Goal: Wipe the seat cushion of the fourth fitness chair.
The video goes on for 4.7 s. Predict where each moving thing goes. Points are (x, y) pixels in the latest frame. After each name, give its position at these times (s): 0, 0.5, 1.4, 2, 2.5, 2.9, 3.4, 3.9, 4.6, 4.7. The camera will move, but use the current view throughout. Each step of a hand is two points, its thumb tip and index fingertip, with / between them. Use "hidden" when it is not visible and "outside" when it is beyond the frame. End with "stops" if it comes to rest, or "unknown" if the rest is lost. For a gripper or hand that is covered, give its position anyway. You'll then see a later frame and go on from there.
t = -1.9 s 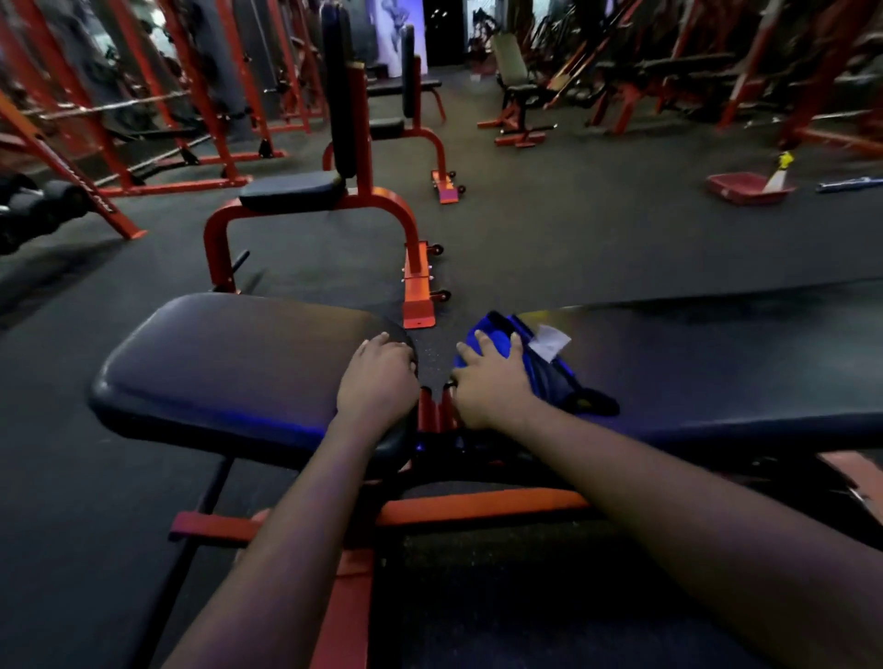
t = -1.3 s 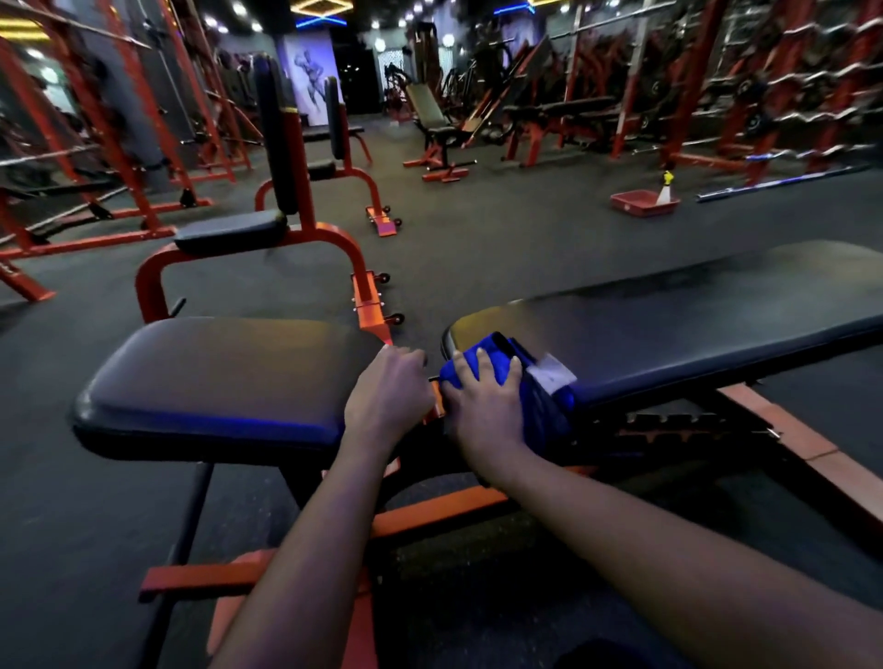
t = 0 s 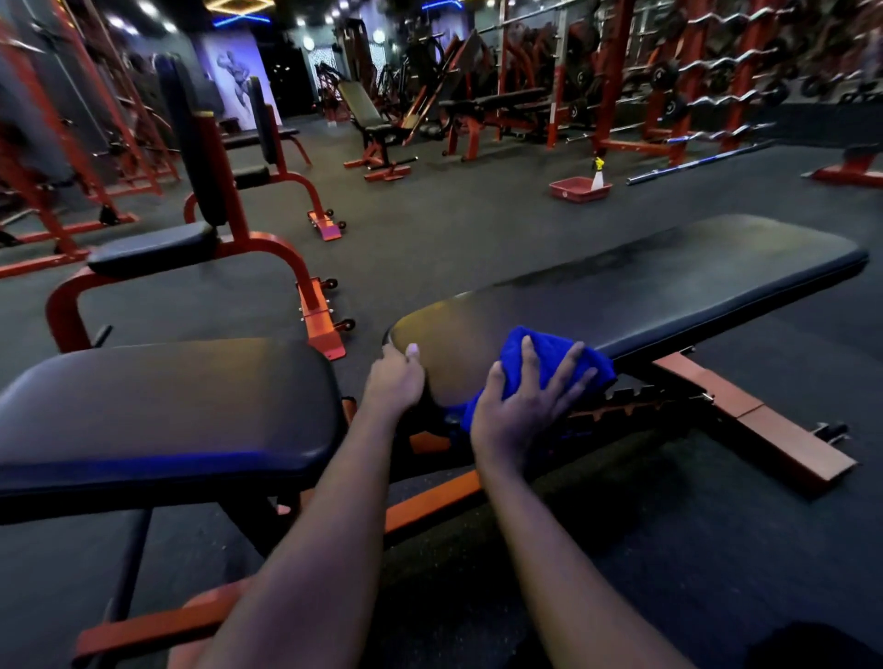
blue and black towel: (538, 379) (554, 376) (605, 352) (644, 340) (665, 330) (693, 313) (716, 312) (740, 297) (774, 289) (780, 288)
left hand: (409, 346)/(390, 357) (409, 336)/(383, 343) (417, 331)/(392, 338) (532, 272)/(507, 281) (535, 275)/(506, 281) (558, 258)/(522, 272) (573, 259)/(538, 270) (597, 249)/(561, 261) (624, 237)/(578, 254) (622, 236)/(575, 252)
right hand: (498, 367)/(522, 343) (518, 366)/(544, 341) (582, 325)/(622, 313) (654, 311)/(713, 321) (684, 304)/(723, 326) (710, 289)/(767, 294) (753, 275)/(803, 281) (777, 268)/(828, 267) (806, 261)/(839, 262) (812, 260)/(846, 259)

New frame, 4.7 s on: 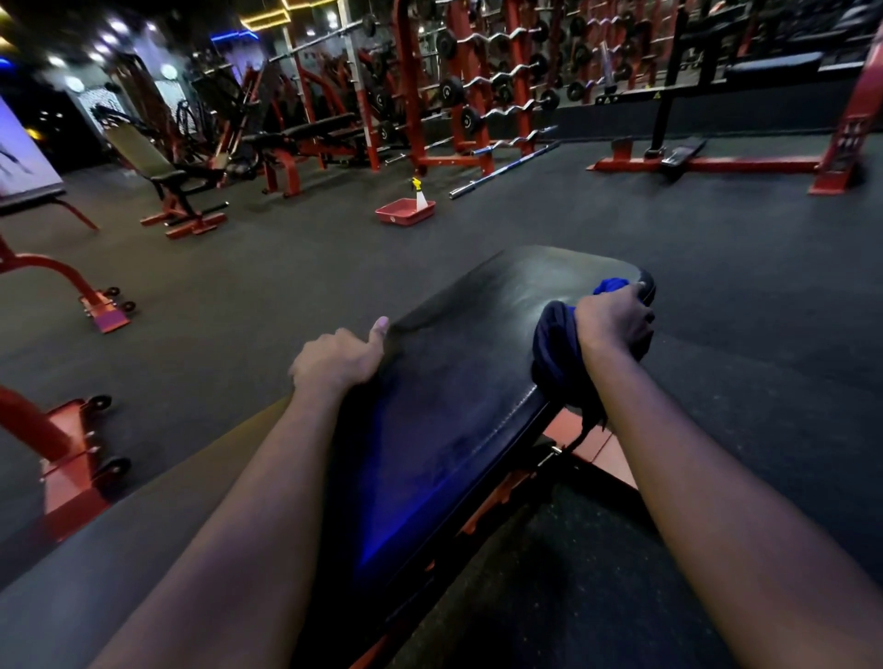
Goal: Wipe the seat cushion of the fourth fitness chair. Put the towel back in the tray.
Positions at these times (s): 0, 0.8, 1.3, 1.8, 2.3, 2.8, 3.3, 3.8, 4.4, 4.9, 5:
blue and black towel: (582, 342) (624, 298) (590, 281) (533, 278) (496, 309) (333, 386) (359, 228) outside outside hidden hidden
left hand: (381, 321)/(337, 346) (371, 318)/(339, 344) (363, 314)/(345, 352) (347, 319)/(344, 355) (302, 367)/(311, 384) (232, 378)/(263, 381) (317, 218)/(313, 196) outside outside unknown
right hand: (602, 306)/(635, 295) (586, 267)/(588, 246) (545, 257)/(547, 240) (483, 258)/(485, 246) (445, 286)/(453, 273) (305, 334)/(306, 320) (361, 151)/(353, 153) outside outside unknown

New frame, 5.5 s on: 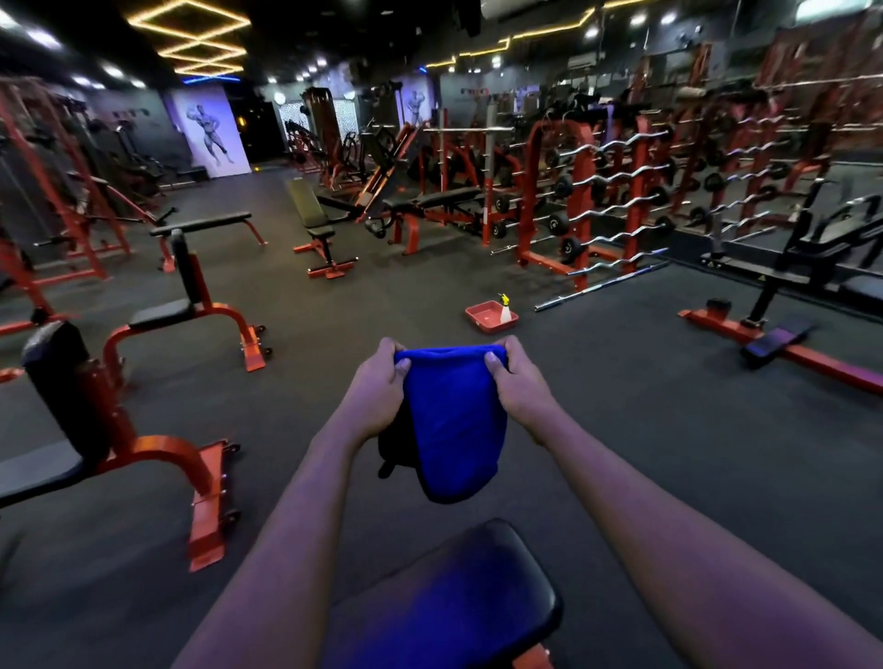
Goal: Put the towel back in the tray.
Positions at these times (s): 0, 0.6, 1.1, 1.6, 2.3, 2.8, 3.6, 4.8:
blue and black towel: (447, 421) (588, 325) (557, 258) (502, 222) (441, 197) (442, 190) (469, 211) (477, 307)
left hand: (406, 352)/(410, 363) (556, 275)/(557, 281) (531, 223)/(532, 227) (479, 197)/(480, 200) (427, 178)/(427, 181) (431, 174)/(431, 177) (463, 201)/(463, 203) (471, 304)/(474, 301)
right hand: (491, 349)/(488, 360) (614, 273)/(610, 281) (570, 219)/(569, 225) (508, 191)/(507, 196) (450, 177)/(449, 180) (451, 174)/(450, 177) (480, 204)/(480, 206) (483, 305)/(489, 304)

